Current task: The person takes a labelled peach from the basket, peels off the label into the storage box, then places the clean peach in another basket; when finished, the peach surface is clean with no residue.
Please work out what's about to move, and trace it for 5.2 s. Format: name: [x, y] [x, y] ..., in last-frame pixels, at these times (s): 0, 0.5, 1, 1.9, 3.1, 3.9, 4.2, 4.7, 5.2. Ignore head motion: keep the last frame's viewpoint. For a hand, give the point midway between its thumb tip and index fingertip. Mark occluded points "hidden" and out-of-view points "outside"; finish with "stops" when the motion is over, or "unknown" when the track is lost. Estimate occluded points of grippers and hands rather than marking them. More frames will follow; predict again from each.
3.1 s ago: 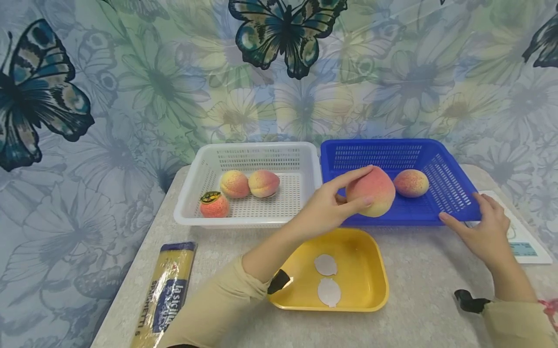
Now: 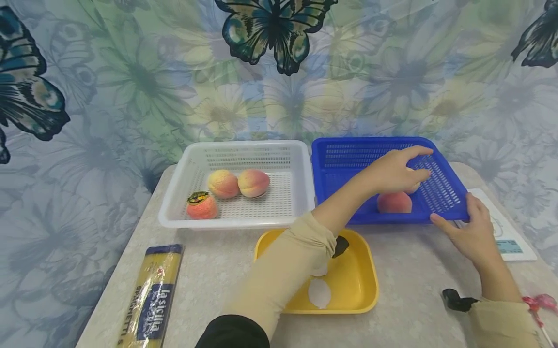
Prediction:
left hand: [424, 164] [369, 163] [215, 184] [181, 204] unknown

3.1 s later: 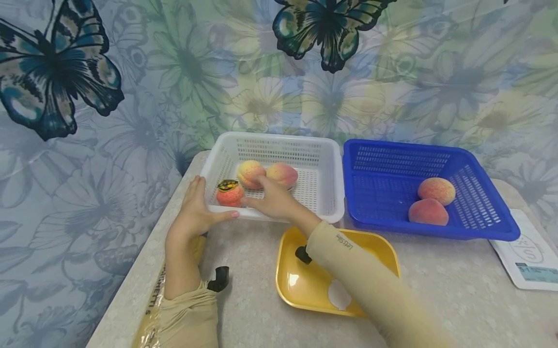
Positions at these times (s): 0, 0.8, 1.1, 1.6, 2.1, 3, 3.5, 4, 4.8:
small red-orange peach: [230, 194] [230, 195] [229, 195] [230, 196] [234, 196] [254, 185] [274, 178] [285, 187] [292, 195]
round white-backed fruit label: [228, 185] [226, 187] [225, 188] [227, 189] [234, 190] [255, 177] [279, 168] [291, 179] [304, 185]
right hand: [240, 188] [230, 194] [229, 192] [227, 193] [229, 192] [247, 184] [268, 174] [280, 184] [304, 195]

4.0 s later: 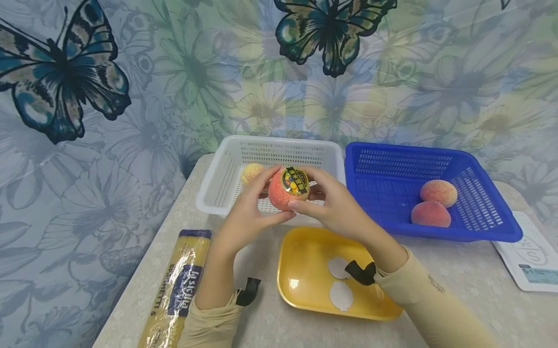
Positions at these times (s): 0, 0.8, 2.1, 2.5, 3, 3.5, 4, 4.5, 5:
small red-orange peach: [289, 189] [296, 196] [302, 204] [303, 203] [303, 202] [301, 200] [303, 201] [312, 204] [349, 211]
round white-backed fruit label: [295, 181] [307, 187] [347, 193] [371, 233] [361, 280] [361, 290] stops
left hand: [281, 189] [292, 197] [295, 205] [297, 204] [297, 203] [294, 201] [296, 203] [304, 204] [341, 211]
right hand: [283, 186] [307, 197] [351, 198] [373, 236] [356, 278] [356, 290] [360, 290] [377, 260] [460, 223]

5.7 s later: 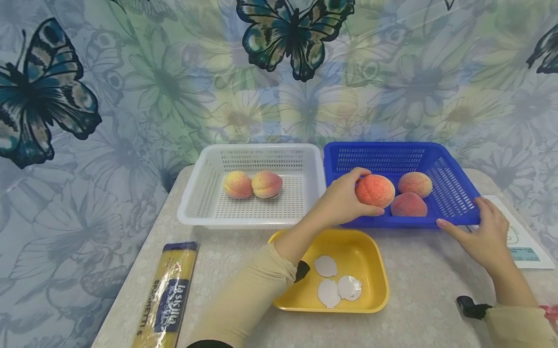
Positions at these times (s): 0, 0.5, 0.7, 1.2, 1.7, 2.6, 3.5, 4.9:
small red-orange peach: [375, 191] [379, 195] [382, 198] [378, 197] [378, 203] [377, 195] [372, 194] [372, 194]
left hand: [370, 192] [374, 194] [377, 198] [378, 194] [378, 200] [374, 193] [394, 177] [209, 197]

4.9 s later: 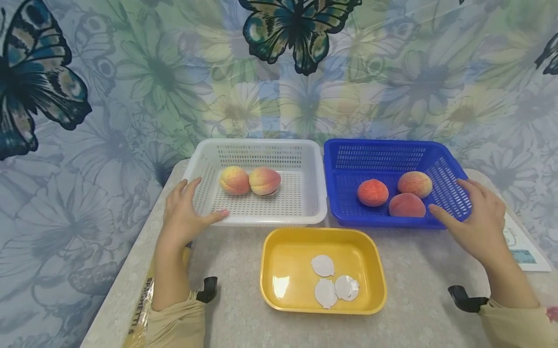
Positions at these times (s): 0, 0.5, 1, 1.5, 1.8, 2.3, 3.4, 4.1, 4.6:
yellow-pink peach: [265, 181] [265, 181] [265, 181] [263, 180] [266, 183] [273, 187] [277, 171] [276, 187] [276, 190]
round white-backed fruit label: hidden hidden hidden hidden hidden hidden [258, 175] [269, 184] [272, 183]
right hand: [438, 193] [314, 184] [259, 183] [249, 180] [251, 182] [258, 182] [272, 162] [277, 166] [279, 171]

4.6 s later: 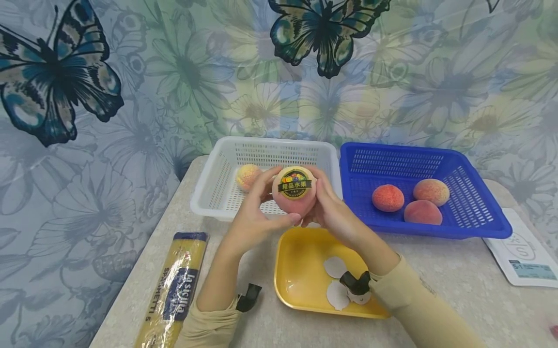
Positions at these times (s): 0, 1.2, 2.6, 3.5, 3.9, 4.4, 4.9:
yellow-pink peach: [295, 190] [296, 196] [299, 197] [279, 187] [277, 186] [282, 189] [285, 190]
round white-backed fruit label: [294, 184] [309, 191] [312, 189] [335, 206] [354, 238] [355, 254] [351, 261]
left hand: [284, 192] [292, 197] [292, 197] [273, 188] [269, 187] [274, 189] [278, 190]
right hand: [301, 172] [310, 187] [306, 202] [330, 209] [350, 240] [348, 257] [348, 264]

